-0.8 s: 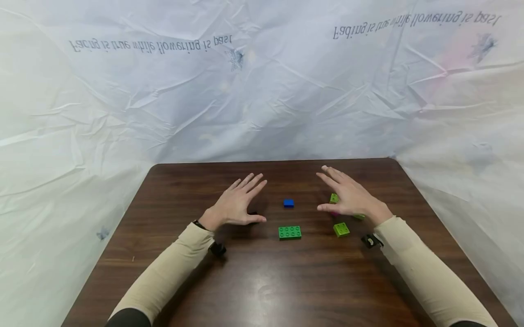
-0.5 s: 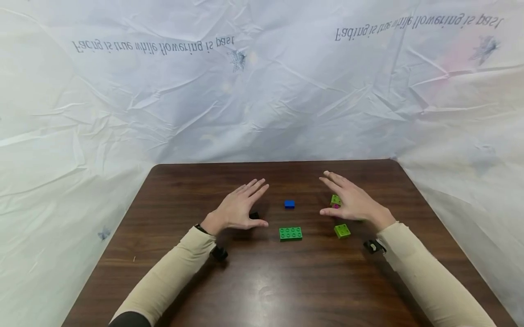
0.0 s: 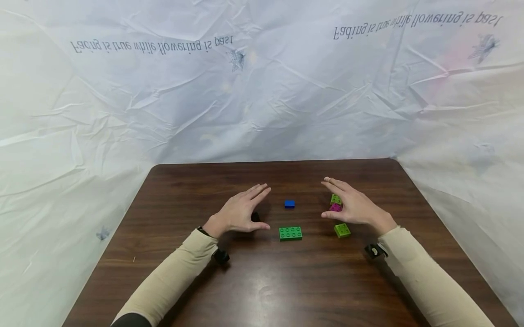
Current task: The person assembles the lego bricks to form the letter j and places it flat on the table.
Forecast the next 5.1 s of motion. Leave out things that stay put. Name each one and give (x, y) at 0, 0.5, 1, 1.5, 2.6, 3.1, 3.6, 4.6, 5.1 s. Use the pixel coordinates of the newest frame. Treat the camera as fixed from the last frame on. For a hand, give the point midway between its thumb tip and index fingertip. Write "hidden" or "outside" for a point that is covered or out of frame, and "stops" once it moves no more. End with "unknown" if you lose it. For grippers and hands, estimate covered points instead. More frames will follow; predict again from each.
right hand: (325, 199) (328, 202) (329, 206) (329, 209) (331, 211) (334, 211) stops

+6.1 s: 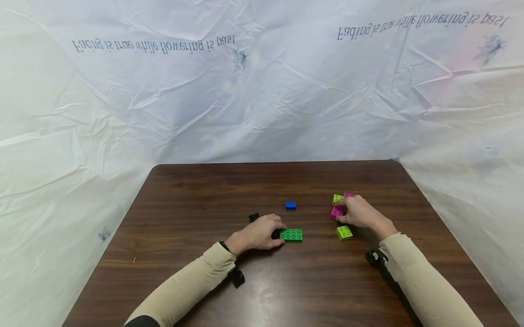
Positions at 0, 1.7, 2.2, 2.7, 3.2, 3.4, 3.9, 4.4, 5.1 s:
magenta square lego brick: (338, 212) (331, 209) (329, 208) (324, 207) (319, 208) (318, 209) (315, 214) (311, 216) (308, 220)
right hand: (339, 214) (332, 212) (329, 211) (324, 211) (319, 212) (318, 213) (314, 218) (311, 220) (307, 224)

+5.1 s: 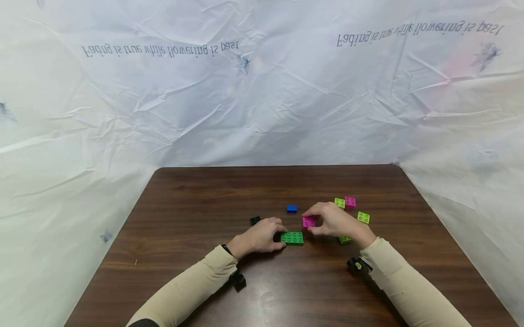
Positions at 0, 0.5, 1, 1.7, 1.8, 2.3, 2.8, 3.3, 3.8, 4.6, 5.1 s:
magenta square lego brick: (309, 222) (305, 224) (303, 227) (303, 231) stops
left hand: (289, 242) (288, 240) (287, 238) (288, 240) (288, 240) (288, 240) (287, 240) (287, 240) (287, 239) (280, 231) (274, 222)
right hand: (308, 225) (304, 227) (301, 230) (302, 235) stops

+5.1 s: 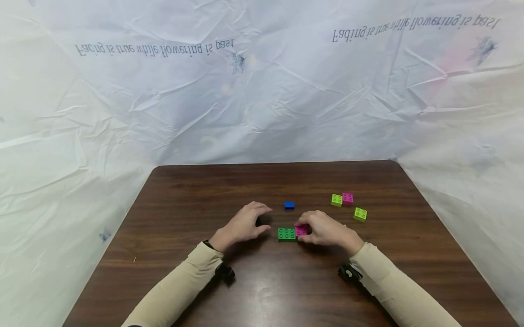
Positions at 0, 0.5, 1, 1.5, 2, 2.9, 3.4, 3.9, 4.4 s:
left hand: (273, 221) (265, 214) (258, 213) (257, 212) (258, 213) (263, 221) stops

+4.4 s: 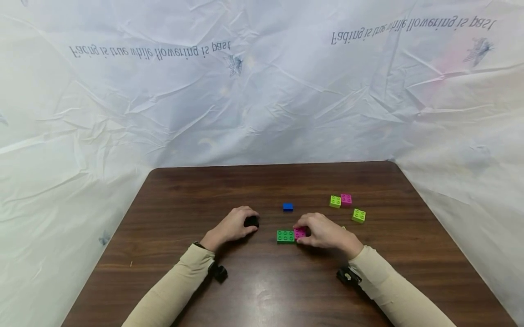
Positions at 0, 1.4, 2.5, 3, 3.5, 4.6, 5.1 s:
black square lego brick: (252, 222) (254, 223) (258, 225) (260, 226) (262, 229) (271, 232) (274, 233)
left hand: (260, 223) (262, 223) (267, 225) (269, 227) (272, 229) (279, 234) (282, 234)

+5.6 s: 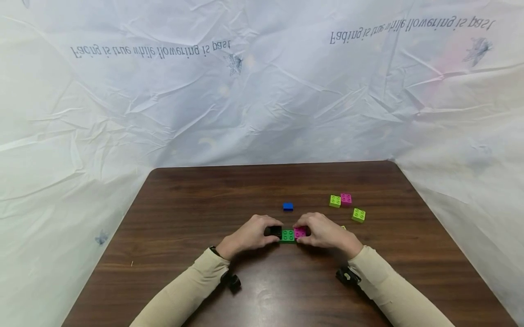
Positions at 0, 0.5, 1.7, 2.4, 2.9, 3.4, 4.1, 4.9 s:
right hand: (297, 236) (297, 237) (297, 237) (300, 240) (299, 240) (297, 238) (301, 224) (316, 211)

